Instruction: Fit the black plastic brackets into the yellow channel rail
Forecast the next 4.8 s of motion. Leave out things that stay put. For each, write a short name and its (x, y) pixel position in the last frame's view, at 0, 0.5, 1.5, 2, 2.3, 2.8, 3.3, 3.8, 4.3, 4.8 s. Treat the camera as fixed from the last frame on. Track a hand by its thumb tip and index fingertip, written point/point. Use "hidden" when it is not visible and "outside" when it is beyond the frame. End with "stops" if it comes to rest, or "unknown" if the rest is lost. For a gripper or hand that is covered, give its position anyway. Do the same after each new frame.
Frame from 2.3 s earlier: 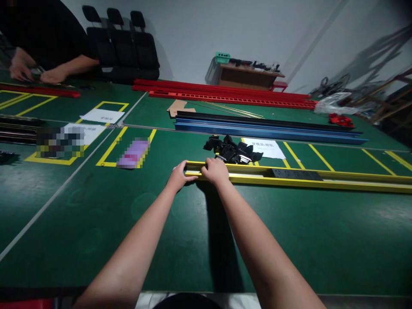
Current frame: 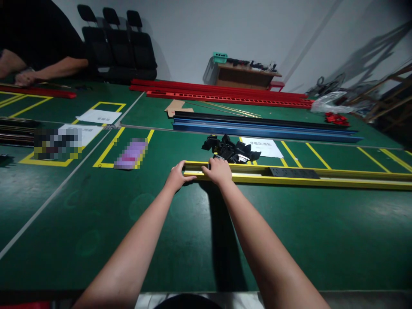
black plastic bracket: (209, 167) (209, 166) (213, 167) (216, 167) (215, 168) (216, 167) (216, 168) (219, 169) stops
right hand: (205, 167)/(210, 166) (206, 166)/(211, 166) (208, 167)/(212, 165) (211, 167)/(218, 164) (210, 168)/(218, 164) (211, 167)/(218, 164) (211, 166)/(218, 165) (235, 155)/(237, 162) (231, 157)/(235, 166) (217, 170)/(225, 163)

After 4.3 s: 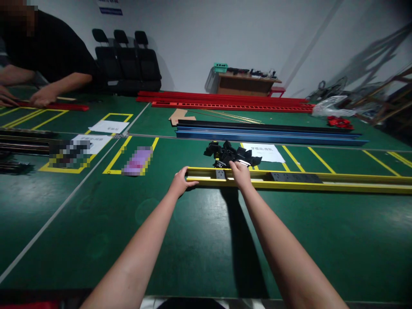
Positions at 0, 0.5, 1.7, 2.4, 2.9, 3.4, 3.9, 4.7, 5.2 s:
black plastic bracket: (220, 174) (221, 173) (222, 174) (223, 174) (224, 174) (225, 174) (228, 174) stops
right hand: (231, 162)/(235, 171) (218, 175)/(226, 169) (218, 174)/(227, 171) (220, 173)/(227, 172) (222, 172)/(227, 172) (223, 172)/(227, 172) (223, 175)/(233, 171) (225, 174)/(233, 172) (226, 174)/(233, 172)

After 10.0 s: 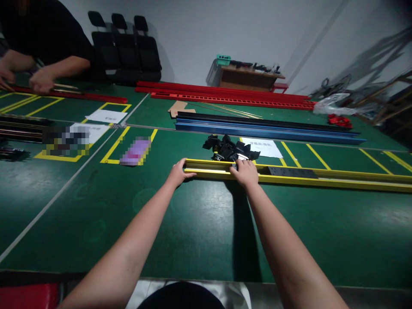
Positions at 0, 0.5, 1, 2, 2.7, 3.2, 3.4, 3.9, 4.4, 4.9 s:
black plastic bracket: (236, 167) (237, 168) (237, 167) (238, 168) (238, 168) (240, 168) (242, 168) (244, 168) stops
right hand: (231, 167)/(236, 165) (232, 169)/(240, 163) (231, 168)/(240, 163) (235, 167)/(241, 164) (234, 167)/(240, 163) (237, 167)/(240, 162) (235, 169)/(240, 162) (238, 167)/(242, 164) (239, 169)/(250, 160) (241, 169)/(250, 159)

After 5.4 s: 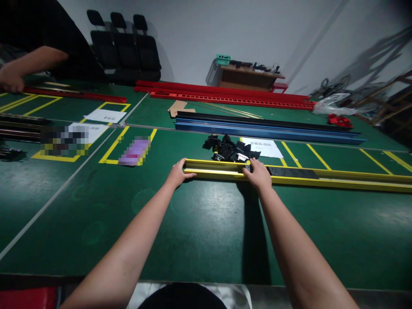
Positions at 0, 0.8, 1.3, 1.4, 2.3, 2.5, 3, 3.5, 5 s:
black plastic bracket: (248, 168) (250, 169) (254, 169) (254, 169) (260, 170) (262, 170) (271, 169) (280, 171) (275, 171)
left hand: (196, 175)/(189, 160) (196, 175)/(189, 160) (196, 175)/(189, 160) (196, 175)/(189, 160) (196, 175)/(189, 159) (195, 175)/(188, 159) (195, 175)/(189, 160) (195, 175)/(189, 160) (180, 156)/(181, 154)
right hand: (244, 169)/(250, 159) (245, 169)/(250, 159) (247, 170)/(252, 159) (248, 169)/(255, 159) (256, 170)/(260, 160) (258, 170)/(260, 161) (265, 171)/(268, 161) (276, 164)/(283, 160) (188, 168)/(188, 147)

